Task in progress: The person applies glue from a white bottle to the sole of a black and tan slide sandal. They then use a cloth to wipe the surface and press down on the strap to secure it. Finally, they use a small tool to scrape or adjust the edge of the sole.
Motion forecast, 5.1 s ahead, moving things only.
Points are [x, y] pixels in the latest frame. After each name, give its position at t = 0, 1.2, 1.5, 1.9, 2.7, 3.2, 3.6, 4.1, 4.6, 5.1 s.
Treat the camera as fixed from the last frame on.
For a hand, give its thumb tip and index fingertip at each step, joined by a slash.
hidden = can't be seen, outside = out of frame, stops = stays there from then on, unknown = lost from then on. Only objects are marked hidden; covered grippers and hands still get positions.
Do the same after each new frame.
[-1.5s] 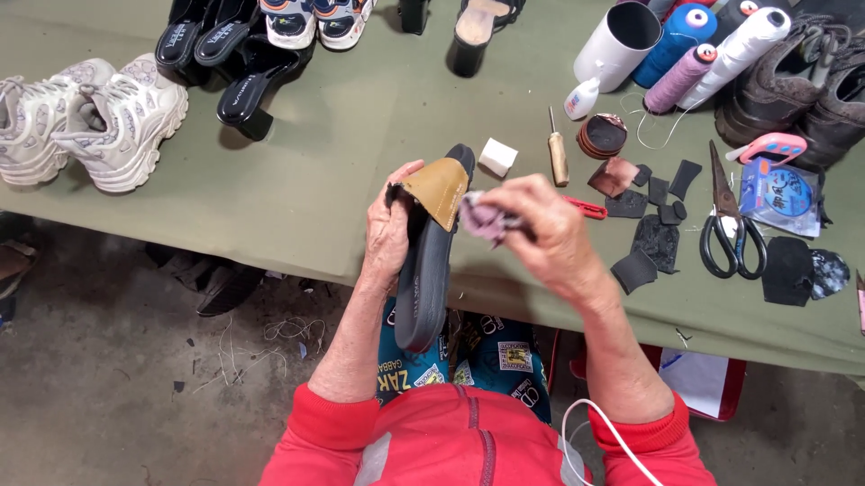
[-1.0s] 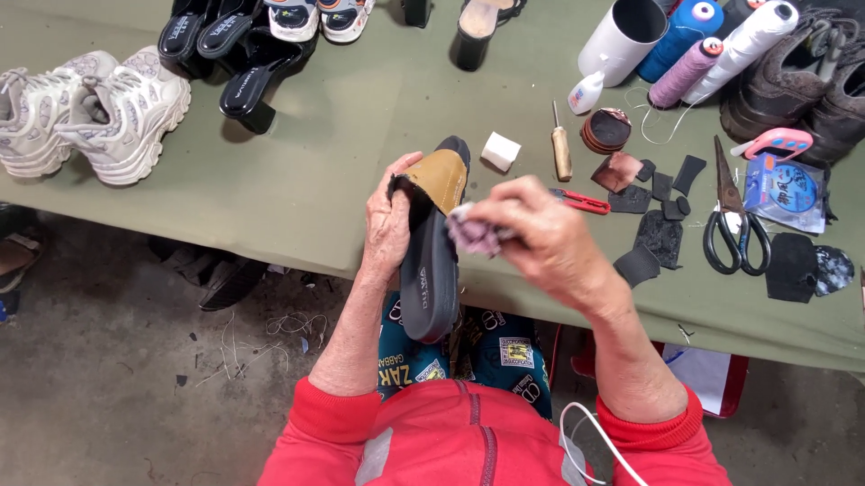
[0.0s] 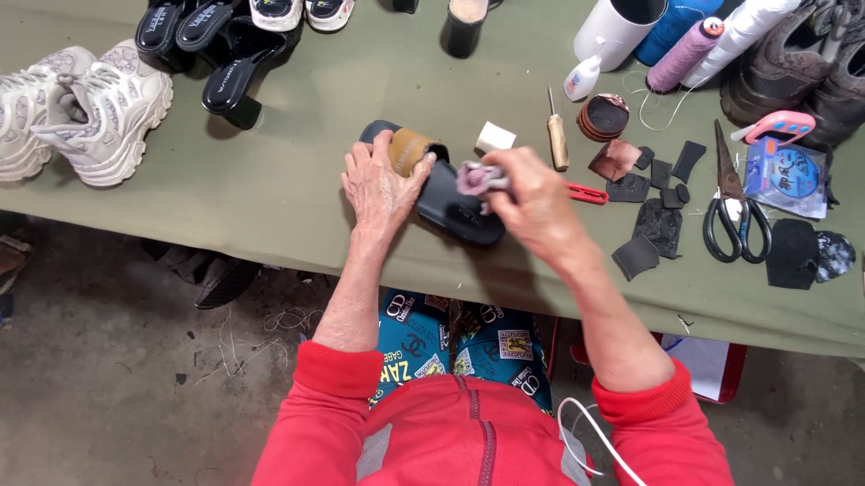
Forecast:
black and tan slide sandal: [432, 185] [429, 179] [427, 177] [426, 174] [427, 181] [430, 183] [409, 181] [423, 184] [424, 179] [420, 178]
pale purple cloth: [480, 180] [435, 175] [431, 174] [430, 179] [429, 184] [476, 217] [458, 201] [375, 110] [372, 150] [366, 154]
left hand: [431, 161]/[392, 137] [371, 146]/[374, 133] [371, 145]/[372, 132] [370, 148]/[373, 136] [371, 151]/[374, 137] [374, 155]/[375, 137] [483, 220]/[461, 151] [366, 123]/[364, 105] [366, 157]/[370, 155] [374, 161]/[379, 156]
right hand: [495, 192]/[485, 163] [427, 183]/[432, 177] [426, 183]/[436, 158] [449, 214]/[424, 200] [435, 195]/[420, 185] [492, 224]/[495, 233] [483, 181]/[467, 180] [449, 213]/[448, 201] [446, 214]/[447, 198] [428, 186]/[422, 181]

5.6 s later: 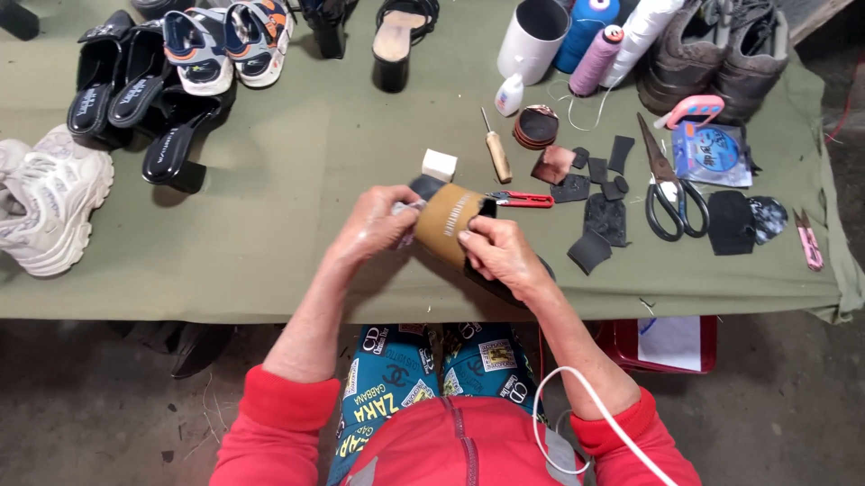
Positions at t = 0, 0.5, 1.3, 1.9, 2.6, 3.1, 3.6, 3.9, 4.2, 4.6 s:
black and tan slide sandal: [464, 234] [490, 216] [493, 226] [477, 206] [477, 210] [481, 214] [474, 197] [479, 211] [478, 208] [482, 215]
pale purple cloth: [406, 211] [447, 174] [444, 144] [443, 121] [454, 162] [428, 176] [504, 218] [502, 234] [477, 248] [507, 225]
white foam block: [438, 165] [438, 165] [450, 154] [489, 111] stops
left hand: [422, 225]/[430, 215] [451, 180]/[455, 178] [425, 168]/[436, 149] [442, 91]/[432, 77] [442, 172]/[442, 175] [415, 170]/[420, 173] [483, 228]/[491, 208] [463, 227]/[460, 195] stops
right hand: [462, 235]/[464, 245] [480, 217]/[475, 224] [496, 231]/[491, 242] [475, 208]/[467, 218] [473, 210]/[468, 216] [496, 206]/[483, 210] [520, 230]/[508, 205] [512, 243]/[518, 210] [490, 262]/[484, 246] [523, 237]/[517, 218]

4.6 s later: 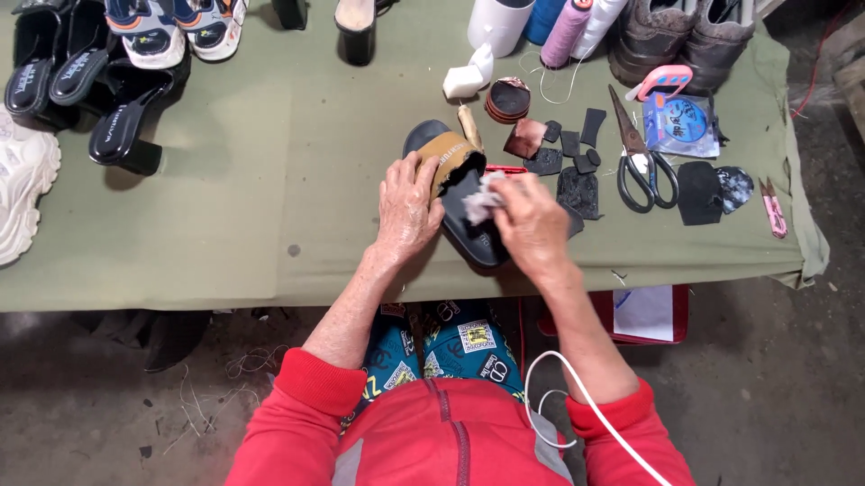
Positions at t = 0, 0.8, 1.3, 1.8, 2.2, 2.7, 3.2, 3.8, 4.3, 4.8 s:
pale purple cloth: [482, 198] [457, 179] [476, 220] [490, 243] [542, 230] [562, 246] [568, 252] [519, 226] [487, 202] [488, 207]
left hand: [435, 204]/[435, 162] [460, 236]/[460, 230] [458, 236]/[460, 230] [461, 237]/[462, 229] [459, 235]/[459, 228] [457, 236]/[458, 226] [454, 235]/[457, 225] [456, 236]/[458, 225] [456, 238]/[458, 228] [449, 193]/[435, 137]
right hand: [498, 210]/[492, 191] [471, 190]/[478, 174] [495, 225]/[489, 222] [510, 248]/[495, 247] [564, 248]/[544, 230] [581, 267]/[566, 244] [581, 268]/[574, 248] [541, 244]/[523, 228] [502, 215]/[495, 204] [501, 216]/[493, 200]

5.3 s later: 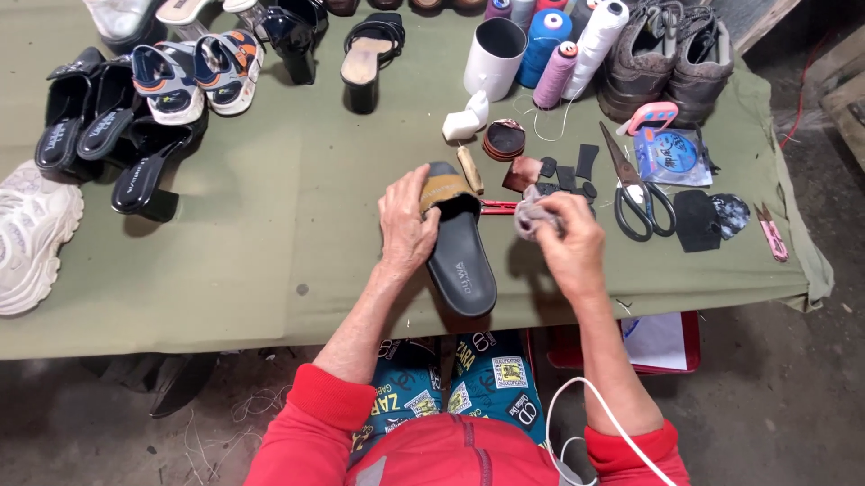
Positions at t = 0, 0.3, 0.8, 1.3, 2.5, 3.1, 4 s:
black and tan slide sandal: [454, 236] [463, 235] [450, 241] [464, 263] [428, 245] [413, 223] [397, 197]
pale purple cloth: [535, 215] [478, 244] [540, 206] [501, 176] [505, 210] [513, 227] [409, 224]
left hand: [433, 214]/[426, 167] [445, 219]/[437, 167] [449, 233]/[442, 197] [468, 265]/[471, 224] [389, 213]/[399, 182] [369, 209]/[369, 176] [388, 180]/[374, 172]
right hand: [539, 225]/[536, 207] [493, 252]/[483, 241] [552, 217]/[547, 199] [516, 179]/[510, 172] [517, 213]/[508, 202] [526, 230]/[515, 218] [421, 230]/[410, 203]

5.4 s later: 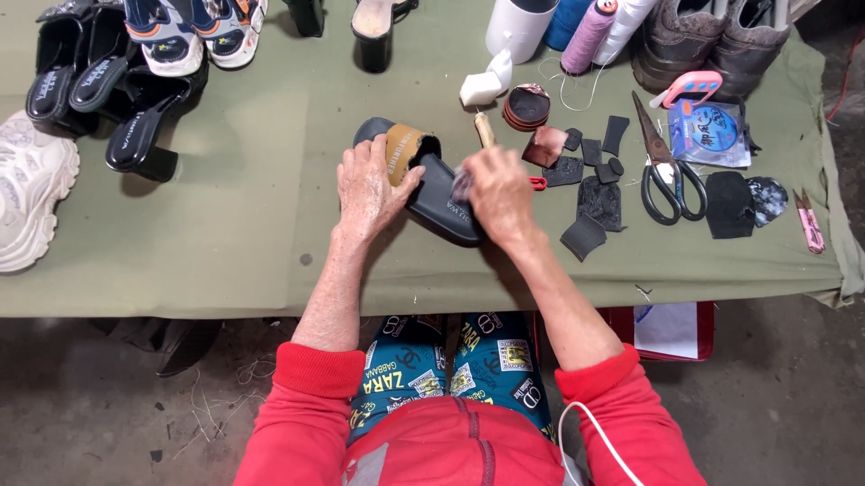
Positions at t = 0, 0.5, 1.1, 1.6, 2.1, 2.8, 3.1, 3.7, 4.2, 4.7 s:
pale purple cloth: [462, 185] [449, 175] [534, 192] [461, 210] [388, 187] [387, 120] [361, 120] [382, 174] [314, 116] [317, 135]
left hand: [421, 175]/[384, 140] [421, 175]/[384, 141] [394, 150]/[368, 128] [461, 235]/[439, 190] [388, 188]/[374, 157] [375, 133]/[380, 119] [347, 133]/[344, 124] [367, 195]/[370, 185] [303, 139]/[294, 116] [380, 158]/[359, 130]
right hand: [479, 184]/[468, 170] [459, 181]/[450, 162] [535, 183]/[546, 152] [471, 195]/[477, 177] [452, 230]/[450, 195] [441, 228]/[433, 209] stops

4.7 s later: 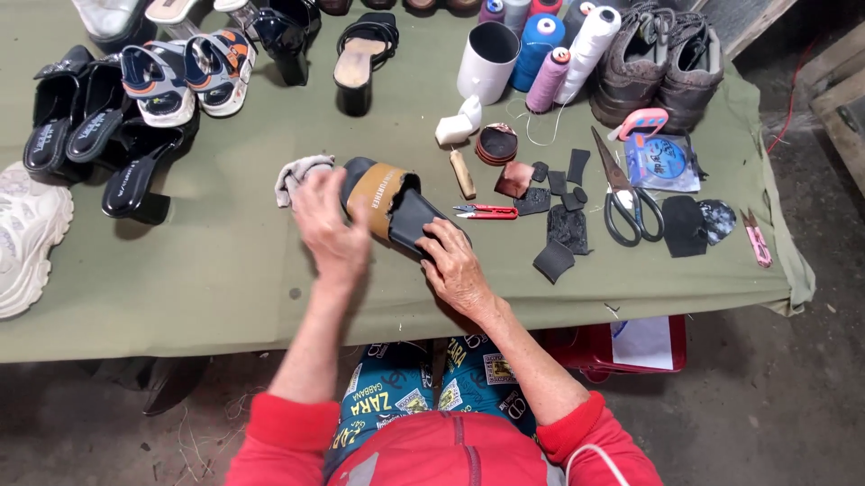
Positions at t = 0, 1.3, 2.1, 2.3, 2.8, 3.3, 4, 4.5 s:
brown-stained sponge pad: [514, 180] [498, 189] [491, 198] [487, 178] [516, 134] [486, 136] [439, 209] [449, 216]
left hand: [362, 196]/[342, 172] [439, 233]/[434, 211] [396, 193]/[409, 209] [386, 206]/[396, 200] [372, 216]/[393, 196] [372, 218]/[390, 200] [377, 227]/[395, 215] [361, 197]/[382, 173]
right hand: [421, 259]/[416, 242] [505, 207]/[518, 181] [498, 218]/[504, 190] [497, 201]/[496, 160] [531, 151]/[524, 124] [498, 152]/[493, 127] [452, 216]/[442, 198] [466, 225]/[455, 204]

